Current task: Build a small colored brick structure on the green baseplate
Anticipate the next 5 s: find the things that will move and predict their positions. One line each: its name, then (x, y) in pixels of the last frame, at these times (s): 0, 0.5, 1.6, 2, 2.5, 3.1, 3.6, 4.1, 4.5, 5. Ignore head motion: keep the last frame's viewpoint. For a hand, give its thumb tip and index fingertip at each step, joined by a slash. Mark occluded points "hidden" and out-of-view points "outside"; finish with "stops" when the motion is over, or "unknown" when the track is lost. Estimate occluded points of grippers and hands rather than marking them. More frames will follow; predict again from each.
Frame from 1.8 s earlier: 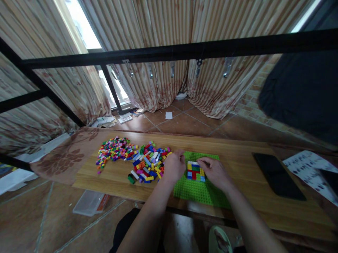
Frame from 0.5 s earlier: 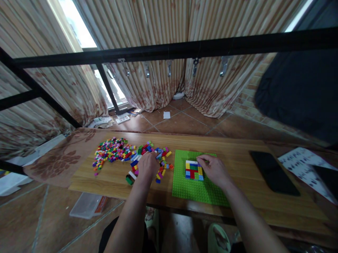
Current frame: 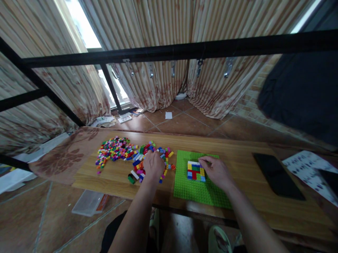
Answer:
left hand: (158, 158)/(159, 157) (164, 152)/(165, 152) (181, 163)/(186, 160) (186, 163)/(189, 162) (186, 163)/(190, 163) (186, 163)/(189, 163) (186, 164)/(190, 163) (186, 162)/(190, 161) (171, 156)/(175, 157) (174, 160)/(176, 163)
right hand: (201, 160)/(197, 162) (202, 158)/(198, 160) (199, 165)/(197, 166) stops

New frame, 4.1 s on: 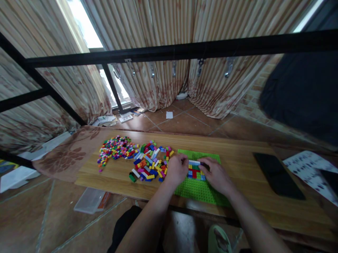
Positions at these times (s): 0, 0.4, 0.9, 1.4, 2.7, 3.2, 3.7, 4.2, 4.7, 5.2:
long red brick: hidden hidden hidden hidden hidden (149, 152) (150, 151) (152, 150) (166, 151) (186, 153)
left hand: (186, 161)/(190, 160) (171, 155)/(176, 156) (174, 159)/(176, 162) (138, 152)/(140, 150) (147, 151)/(150, 150) (148, 153)/(151, 152) (148, 152)/(150, 150) (149, 151)/(150, 151) (151, 151)/(153, 150) (183, 154)/(186, 155)
right hand: (200, 166)/(196, 163) (200, 164)/(195, 162) (199, 164)/(195, 161) (200, 165)/(194, 162) (199, 165)/(194, 161) (200, 165)/(194, 161) (200, 165)/(194, 161) (200, 165)/(194, 161) (199, 165)/(194, 161) (202, 160)/(198, 155)

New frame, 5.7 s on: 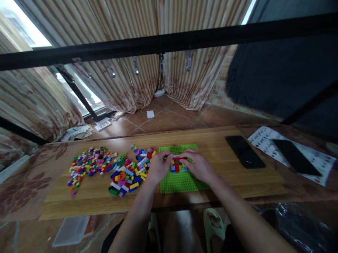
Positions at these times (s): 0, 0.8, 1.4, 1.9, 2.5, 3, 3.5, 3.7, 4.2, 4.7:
right hand: (180, 159)/(177, 161) (176, 161)/(176, 162) (180, 156)/(178, 154) (179, 157)/(178, 156) (189, 148)/(184, 150) (181, 156)/(179, 156) (181, 156)/(179, 156) (181, 156)/(179, 156) (179, 157)/(178, 156) (178, 157)/(177, 156)

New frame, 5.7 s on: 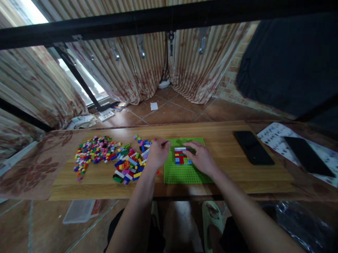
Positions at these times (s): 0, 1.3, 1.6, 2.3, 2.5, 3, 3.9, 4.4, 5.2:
long light blue brick: hidden hidden hidden (144, 148) (157, 149) (174, 156) (175, 157) (179, 156) (180, 154)
left hand: (169, 143)/(172, 148) (125, 165)/(133, 156) (129, 165)/(135, 160) (144, 154)/(145, 155) (159, 156)/(161, 154) (174, 163)/(177, 162) (174, 159)/(175, 163) (178, 156)/(177, 163) (175, 154)/(176, 159)
right hand: (184, 150)/(182, 146) (152, 167)/(152, 166) (158, 166)/(155, 166) (162, 160)/(158, 159) (175, 150)/(171, 149) (196, 143)/(191, 142) (192, 146)/(187, 145) (180, 158)/(177, 157) (184, 155)/(184, 156)

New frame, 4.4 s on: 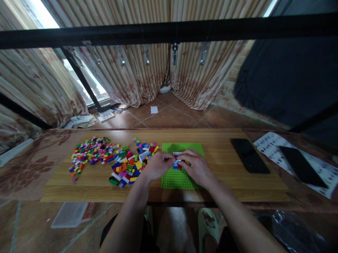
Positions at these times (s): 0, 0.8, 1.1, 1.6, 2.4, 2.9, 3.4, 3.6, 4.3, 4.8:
left hand: (176, 160)/(175, 168) (174, 158)/(175, 163) (174, 158)/(176, 162) (174, 159)/(176, 161) (173, 155)/(174, 160) (175, 155)/(175, 159) (166, 152)/(168, 154) (161, 151)/(164, 154) (119, 157)/(121, 152) (122, 156)/(121, 153)
right hand: (178, 162)/(175, 161) (182, 159)/(183, 161) (184, 156)/(183, 157) (183, 156)/(184, 152) (191, 149)/(187, 151) (184, 156)/(183, 154) (181, 159)/(177, 153) (181, 159)/(176, 153) (183, 155)/(180, 150) (191, 148)/(188, 146)

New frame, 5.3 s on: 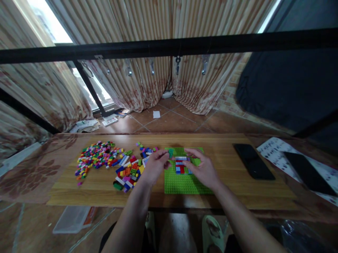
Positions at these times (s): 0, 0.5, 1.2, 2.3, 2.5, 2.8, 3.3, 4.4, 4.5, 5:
small green brick: (171, 153) (191, 155) (189, 160) stops
left hand: (171, 153)/(171, 155) (179, 155)/(180, 157) (173, 159)/(176, 159) (174, 160)/(177, 160) (175, 162)/(178, 160) (175, 162)/(178, 161) (175, 162)/(177, 160) (174, 162)/(177, 161) stops
right hand: (185, 161)/(184, 150) (191, 160)/(187, 151) (189, 165)/(185, 156) stops

